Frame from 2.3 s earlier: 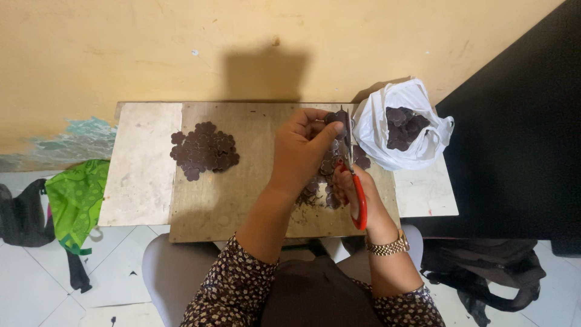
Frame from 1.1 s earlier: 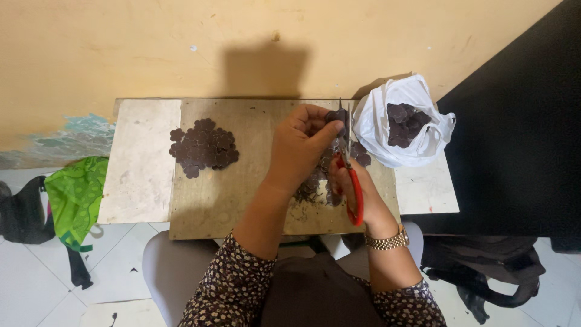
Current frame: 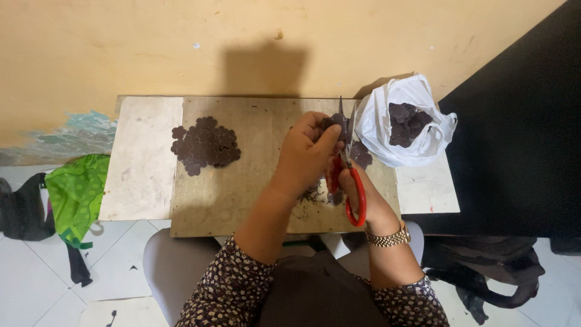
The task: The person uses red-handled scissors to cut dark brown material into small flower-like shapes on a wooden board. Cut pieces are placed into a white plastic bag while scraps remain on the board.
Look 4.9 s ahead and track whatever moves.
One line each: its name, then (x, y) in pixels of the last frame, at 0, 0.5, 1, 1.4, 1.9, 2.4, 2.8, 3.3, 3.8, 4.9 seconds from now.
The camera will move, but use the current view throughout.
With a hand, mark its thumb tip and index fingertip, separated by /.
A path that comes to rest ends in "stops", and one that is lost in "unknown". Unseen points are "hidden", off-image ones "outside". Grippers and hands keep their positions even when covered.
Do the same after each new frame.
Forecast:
dark brown flower-shaped piece: (335, 124) (337, 125) (344, 133) (342, 134) (343, 133) (342, 133) (336, 134) (332, 132) (329, 131) (328, 125)
left hand: (337, 128)/(336, 127) (337, 131)/(336, 130) (344, 138)/(344, 137) (341, 133)/(343, 133) (342, 134)/(345, 134) (341, 134)/(342, 134) (335, 134)/(336, 135) (331, 132)/(333, 133) (331, 130)/(333, 130) (334, 128)/(333, 124)
right hand: (347, 173)/(327, 177) (346, 172)/(325, 171) (352, 169)/(328, 163) (341, 177)/(325, 171) (350, 176)/(326, 165) (344, 169)/(326, 168) (345, 169)/(334, 179) (343, 170)/(333, 182) (339, 172)/(331, 183) (340, 169)/(336, 186)

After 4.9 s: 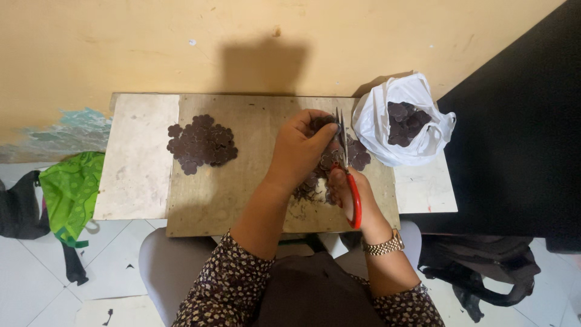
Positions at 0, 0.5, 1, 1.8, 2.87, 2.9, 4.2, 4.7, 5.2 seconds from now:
red-handled scissors: (346, 168) (344, 159) (345, 152) (346, 154) (344, 160) stops
dark brown flower-shaped piece: (326, 124) (326, 118) (326, 108) (328, 112) (326, 113) (326, 113) (329, 116) stops
left hand: (332, 127)/(331, 123) (334, 124)/(328, 102) (332, 116)/(323, 94) (334, 119)/(325, 97) (330, 121)/(319, 98) (330, 120)/(319, 98) (333, 126)/(322, 107) stops
right hand: (338, 168)/(334, 185) (339, 160)/(331, 175) (336, 156)/(335, 169) (338, 156)/(332, 169) (336, 162)/(333, 177) (336, 162)/(333, 177) (338, 162)/(323, 171) (337, 163)/(328, 172) (336, 164)/(330, 176)

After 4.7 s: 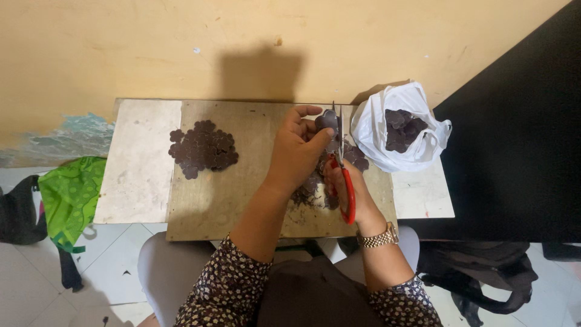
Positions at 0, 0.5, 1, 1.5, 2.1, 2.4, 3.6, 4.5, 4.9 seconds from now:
left hand: (330, 132)/(321, 113) (328, 133)/(319, 112) (325, 132)/(316, 113) (326, 130)/(317, 112) (326, 125)/(316, 109) (327, 125)/(319, 111) (322, 125)/(317, 125) stops
right hand: (336, 168)/(327, 177) (335, 169)/(329, 181) (333, 169)/(328, 180) (329, 164)/(326, 174) (332, 158)/(327, 171) (329, 161)/(324, 170) (326, 167)/(320, 171) stops

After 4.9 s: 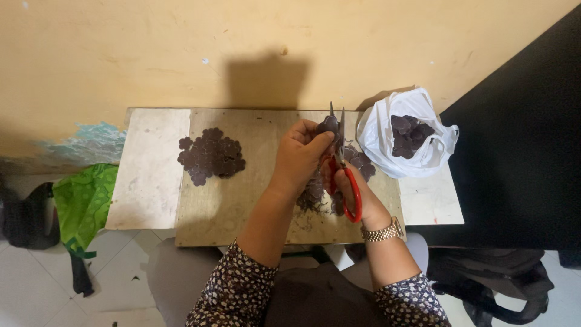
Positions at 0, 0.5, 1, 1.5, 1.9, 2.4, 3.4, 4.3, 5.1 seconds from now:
right hand: (339, 170)/(323, 174) (338, 175)/(319, 172) (339, 173)/(322, 177) (339, 172)/(316, 169) (341, 171)/(318, 167) (338, 164)/(325, 174) (337, 165)/(328, 178) (332, 172)/(328, 186) (330, 174)/(327, 190)

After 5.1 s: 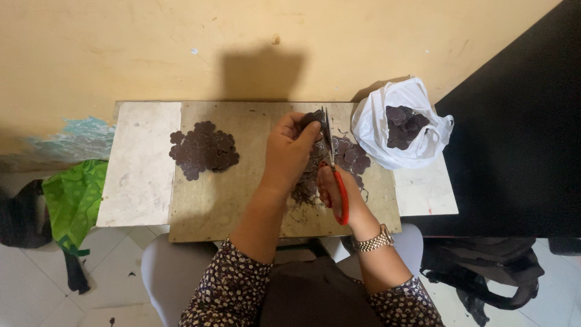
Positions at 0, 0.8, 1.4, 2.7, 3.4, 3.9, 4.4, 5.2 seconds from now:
red-handled scissors: (332, 166) (336, 163) (338, 161) (339, 164) (340, 164) (345, 166) (344, 166) (346, 171)
dark brown flower-shaped piece: (313, 121) (323, 126) (324, 124) (323, 125) (321, 125) (326, 123) (328, 124) (329, 128)
left hand: (315, 126)/(313, 123) (325, 129)/(323, 131) (325, 127)/(323, 129) (323, 127)/(324, 126) (323, 133)/(318, 120) (328, 131)/(318, 116) (332, 132)/(319, 117) (327, 135)/(316, 122)
right hand: (325, 167)/(322, 183) (326, 168)/(321, 175) (327, 166)/(323, 176) (335, 165)/(326, 181) (333, 173)/(331, 182) (339, 174)/(336, 185) (340, 177)/(333, 185) (339, 180)/(341, 190)

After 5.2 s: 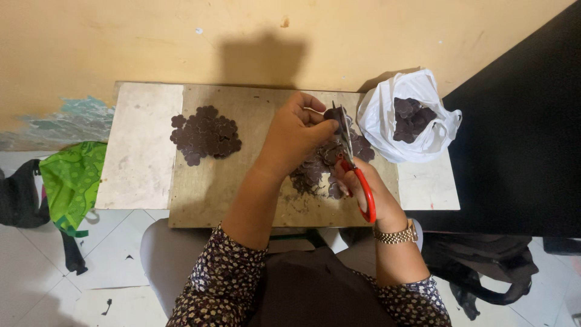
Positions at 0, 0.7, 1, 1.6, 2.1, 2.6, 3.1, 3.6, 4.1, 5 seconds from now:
dark brown flower-shaped piece: (336, 118) (336, 123) (336, 127) (339, 127) (339, 127) (343, 135) (342, 136) (346, 139) (344, 136) (338, 136)
left hand: (334, 125)/(322, 111) (335, 128)/(323, 117) (334, 134)/(329, 125) (339, 128)/(339, 128) (341, 130)/(338, 130) (342, 141)/(342, 136) (341, 139)/(342, 139) (345, 141)/(344, 144) (342, 138)/(341, 139) (338, 137)/(340, 137)
right hand: (344, 171)/(344, 182) (343, 178)/(344, 183) (342, 178)/(333, 180) (352, 181)/(331, 173) (351, 178)/(336, 178) (345, 173)/(331, 173) (355, 178)/(334, 177) (351, 175)/(328, 166) (352, 172)/(339, 178) (346, 171)/(340, 182)

